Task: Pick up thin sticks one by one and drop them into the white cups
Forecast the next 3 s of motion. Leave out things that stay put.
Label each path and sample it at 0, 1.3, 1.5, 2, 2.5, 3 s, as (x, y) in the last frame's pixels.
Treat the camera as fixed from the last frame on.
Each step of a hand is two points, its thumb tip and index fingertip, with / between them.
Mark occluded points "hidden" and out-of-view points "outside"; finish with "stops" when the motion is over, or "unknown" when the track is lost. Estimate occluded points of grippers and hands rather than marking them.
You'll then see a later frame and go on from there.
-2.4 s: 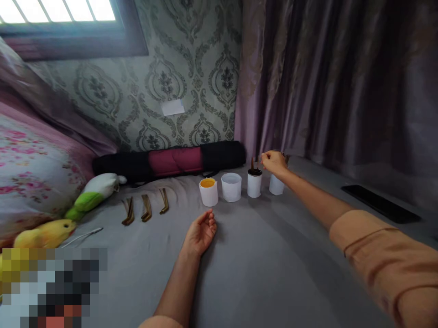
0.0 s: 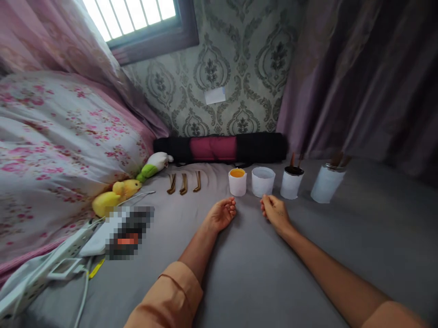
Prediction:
left hand: (233, 202)/(233, 199) (205, 189)/(206, 188) (198, 187)/(200, 187) stops

